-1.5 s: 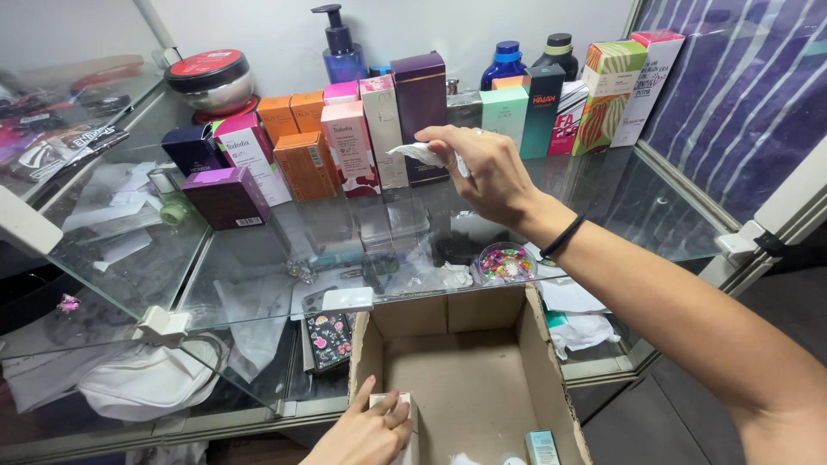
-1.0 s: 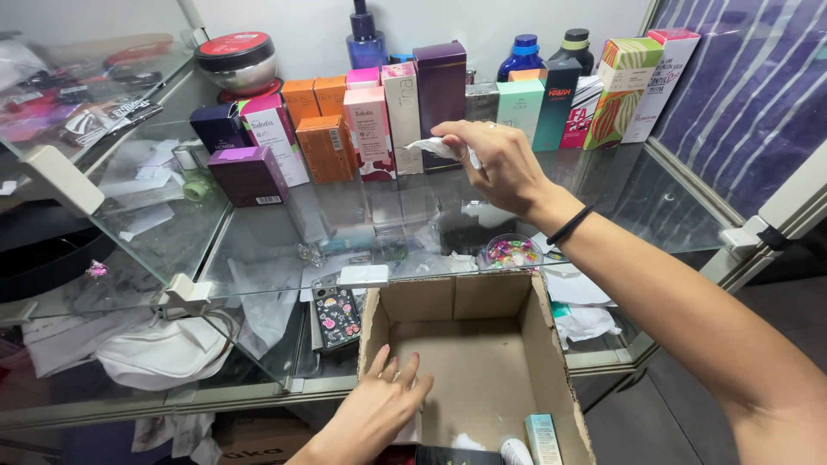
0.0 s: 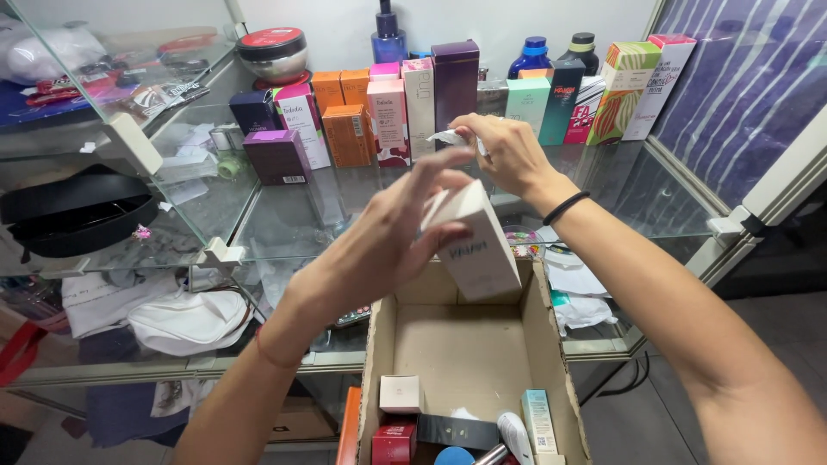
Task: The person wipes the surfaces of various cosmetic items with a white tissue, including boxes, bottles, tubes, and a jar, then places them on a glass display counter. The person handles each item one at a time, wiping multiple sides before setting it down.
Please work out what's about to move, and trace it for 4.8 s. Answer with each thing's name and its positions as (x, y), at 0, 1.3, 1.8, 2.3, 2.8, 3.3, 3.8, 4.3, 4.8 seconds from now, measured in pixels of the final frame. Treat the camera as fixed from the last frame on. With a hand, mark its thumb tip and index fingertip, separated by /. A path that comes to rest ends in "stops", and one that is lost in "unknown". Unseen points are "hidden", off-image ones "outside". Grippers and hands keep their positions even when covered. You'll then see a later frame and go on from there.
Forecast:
white tissue: (448, 137) hidden (499, 117) (499, 152) (524, 125) (523, 129) (533, 125) (543, 120) (607, 79)
cream Kaiak box with blue lettering: (472, 243) (449, 127) (439, 125) (442, 124) (443, 138) (449, 140) (454, 135) (456, 133) (483, 123)
blue perfume bottle: hidden hidden hidden (456, 124) (466, 137) (470, 139) (475, 132) (493, 93) (589, 20)
left hand: (472, 231)/(469, 159) (465, 145)/(444, 96) (464, 154)/(446, 110) (455, 152)/(439, 105) (461, 161)/(454, 116) (466, 162)/(459, 119) (468, 161)/(463, 111) (469, 149)/(449, 97) (479, 146)/(462, 95)
right hand: (463, 133)/(456, 129) (460, 127)/(449, 95) (465, 143)/(454, 102) (481, 126)/(476, 137) (474, 147)/(463, 133) (477, 148)/(468, 123) (478, 143)/(460, 128) (539, 83)/(526, 65) (662, 1)/outside

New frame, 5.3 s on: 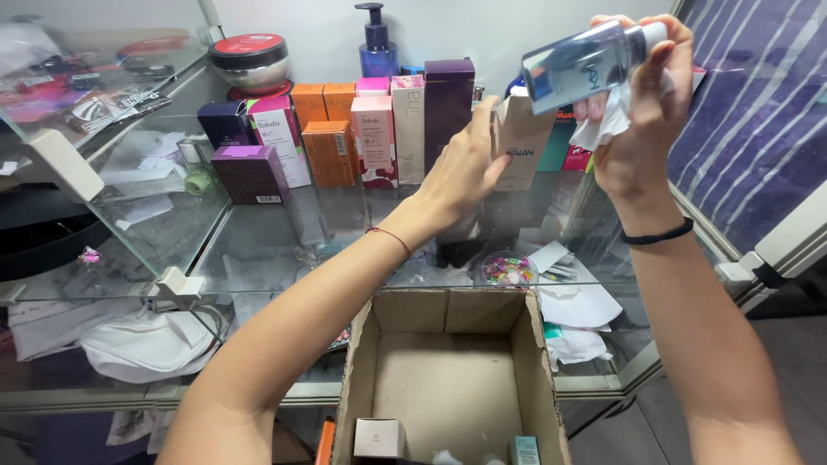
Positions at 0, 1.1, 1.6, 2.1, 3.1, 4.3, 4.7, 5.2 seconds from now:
white tissue: (605, 121) (446, 126) (440, 123) (447, 125) (413, 140) (424, 145) (516, 117) (616, 93)
cream Kaiak box with blue lettering: (521, 145) (529, 121) stops
blue perfume bottle: (585, 65) (434, 163) (445, 153) (442, 155) (431, 118) (426, 122) (438, 121) (550, 91)
left hand: (508, 160)/(499, 97) (430, 126)/(465, 127) (437, 131)/(466, 135) (422, 125)/(446, 141) (394, 108)/(456, 128) (398, 102)/(450, 108) (420, 104)/(430, 70) (520, 91)/(492, 32)
right hand: (668, 47)/(639, 34) (446, 161)/(438, 129) (472, 142)/(440, 133) (471, 137)/(452, 129) (429, 195)/(401, 189) (436, 193)/(424, 190) (551, 97)/(519, 89) (579, 81)/(576, 48)

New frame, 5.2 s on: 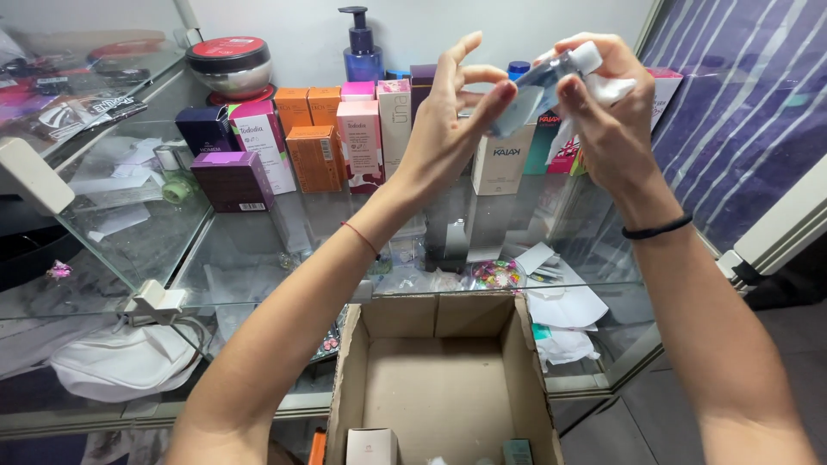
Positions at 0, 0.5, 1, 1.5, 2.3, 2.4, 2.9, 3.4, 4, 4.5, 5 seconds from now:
white tissue: (600, 94) (619, 90) (569, 137) (585, 157) (521, 169) (504, 171) (541, 173) (495, 176) (473, 159) (438, 139) (429, 116)
cream Kaiak box with blue lettering: (503, 158) (516, 139) (472, 187) (477, 193) (452, 194) (458, 196) (449, 166) (439, 162) (431, 166) (430, 176) (439, 180)
blue perfume bottle: (536, 93) (613, 45) (528, 113) (520, 156) (477, 177) (477, 183) hidden hidden hidden hidden hidden
left hand: (507, 93)/(478, 35) (520, 144)/(518, 75) (472, 192)/(468, 192) (464, 199)/(461, 192) (466, 200)/(462, 183) (467, 203)/(467, 186) (457, 179)/(445, 151) (449, 174)/(418, 126) (443, 176)/(428, 141) (444, 177)/(409, 132) (429, 146)/(415, 132)
right hand: (564, 83)/(560, 51) (654, 33)/(657, 25) (584, 81)/(547, 71) (539, 148)/(540, 110) (478, 185)/(467, 162) (475, 195)/(467, 175) (493, 128)/(487, 115) (461, 125)/(447, 119) (436, 119)/(441, 124) (447, 145)/(415, 127) (456, 127)/(433, 117)

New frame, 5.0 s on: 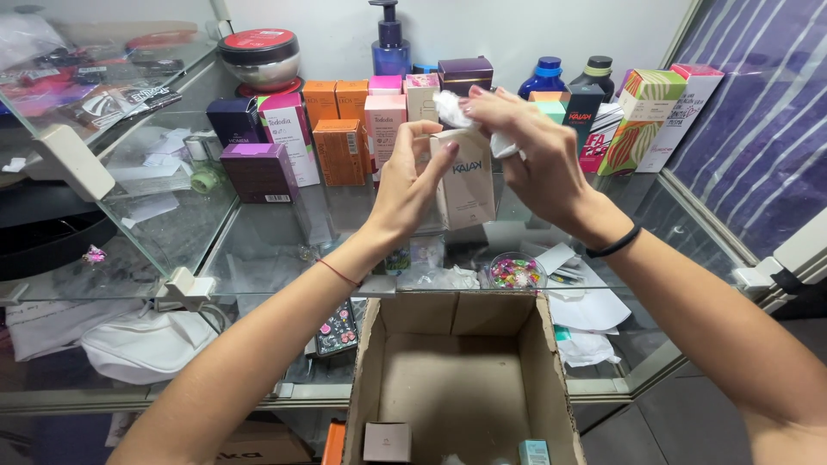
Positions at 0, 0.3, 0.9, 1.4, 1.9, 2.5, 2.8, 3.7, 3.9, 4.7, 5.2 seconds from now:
white tissue: (459, 112) (452, 149) (424, 214) (463, 130) (457, 184) (419, 265) (436, 264) (440, 265) (442, 266) (446, 230) (439, 220)
cream Kaiak box with blue lettering: (464, 178) (448, 162) (443, 159) (462, 192) (406, 137) (509, 133) (532, 145) (516, 162) (516, 163) (505, 146) (505, 146)
pale pinkish cream Kaiak box: (388, 442) (388, 442) (388, 442) (388, 442) (388, 442) (388, 442) (388, 442) (388, 442) (388, 442) (397, 451) (401, 455)
left hand: (456, 143)/(441, 129) (417, 125)/(419, 122) (417, 128)/(446, 132) (476, 147)/(482, 131) (388, 107)/(428, 89) (547, 141)/(512, 72) (563, 163)/(537, 105) (499, 170)/(542, 115) (498, 147)/(537, 114) outside/(411, 450) (374, 454)/(393, 441)
right hand: (486, 124)/(463, 114) (461, 193)/(436, 176) (468, 237)/(428, 216) (495, 156)/(462, 125) (483, 207)/(439, 165) (448, 260)/(422, 258) (448, 259)/(417, 260) (456, 253)/(434, 258) (461, 251)/(436, 259) (457, 224)/(456, 226) (473, 217)/(450, 218)

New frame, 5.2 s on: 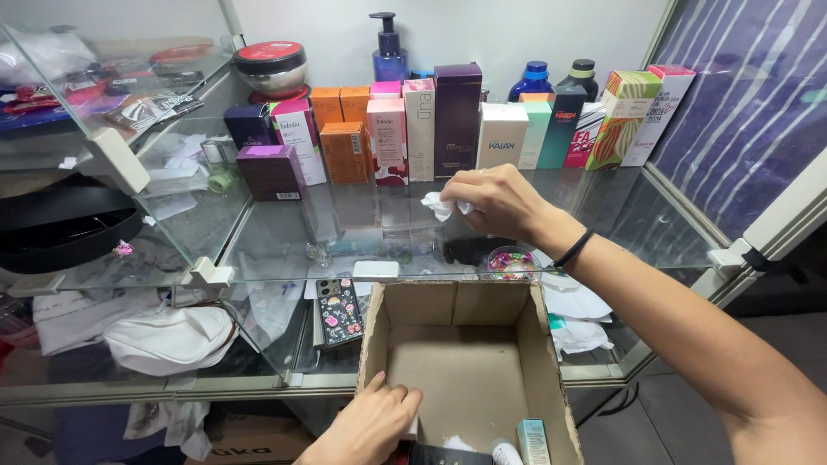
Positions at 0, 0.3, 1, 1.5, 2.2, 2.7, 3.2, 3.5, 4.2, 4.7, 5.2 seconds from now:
white tissue: (441, 204) (443, 194) (479, 172) (481, 167) (475, 180) (505, 171) (497, 167) (492, 167) (489, 158) (534, 134) (505, 157)
pale pinkish cream Kaiak box: (410, 428) (431, 374) (426, 177) (426, 178) (428, 174) (426, 173) (437, 181) (437, 183) (434, 166) (413, 150) (400, 156)
pink perfume bottle: hidden hidden hidden hidden hidden hidden (443, 175) (446, 167) (455, 147) (529, 93) (487, 127)
left hand: (384, 428)/(402, 415) (416, 390)/(442, 348) (432, 165)/(414, 99) (443, 196)/(423, 144) (432, 191)/(428, 153) (428, 189)/(419, 147) (434, 191)/(434, 157) (433, 189)/(435, 159) (434, 186)/(430, 142) (423, 166)/(395, 126) (419, 154)/(372, 95)
right hand: (472, 200)/(450, 202) (470, 193)/(447, 197) (472, 157)/(461, 143) (447, 171)/(444, 138) (442, 183)/(450, 161) (459, 159)/(457, 163) (453, 162)/(454, 163) (450, 177)/(448, 157) (454, 147)/(450, 133) (593, 80)/(580, 72) (536, 98)/(525, 92)

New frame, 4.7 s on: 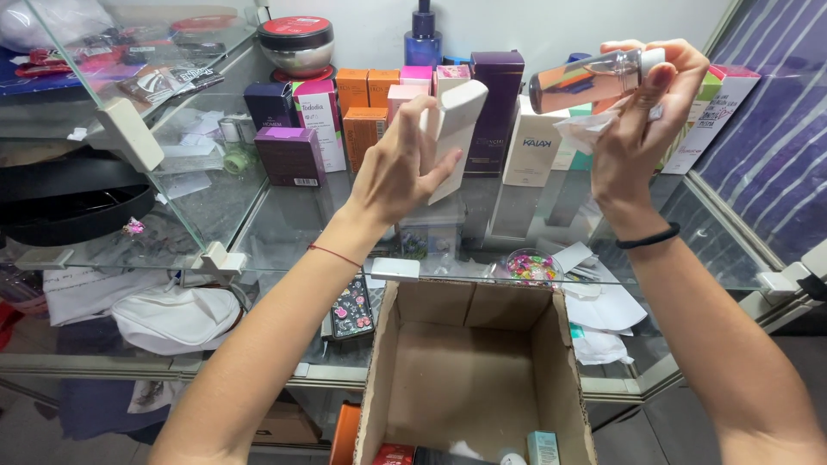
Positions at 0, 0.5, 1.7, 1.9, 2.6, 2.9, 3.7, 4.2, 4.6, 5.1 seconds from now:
white tissue: (588, 129) (552, 153) (489, 128) (491, 123) (498, 137) (512, 137) (466, 138) (487, 102) (486, 142) (470, 176)
pale pinkish cream Kaiak box: (450, 138) (436, 144) (427, 128) stops
pink perfume bottle: (588, 83) (535, 118) (477, 159) (480, 152) (482, 152) (479, 148) (492, 115) (485, 156) (496, 128) (490, 141)
left hand: (456, 156)/(431, 112) (453, 143)/(411, 75) (508, 166)/(487, 124) (494, 156)/(481, 125) (517, 171)/(494, 116) (517, 179)/(487, 128) (474, 129)/(508, 134) (481, 132)/(504, 119) (435, 110)/(498, 118) (436, 110)/(491, 121)
right hand: (669, 72)/(648, 63) (597, 89)/(581, 82) (500, 145)/(482, 138) (495, 143)/(488, 137) (514, 141)/(502, 140) (522, 134)/(514, 132) (475, 187)/(455, 178) (491, 167)/(481, 124) (463, 198)/(460, 185) (475, 218)/(465, 214)

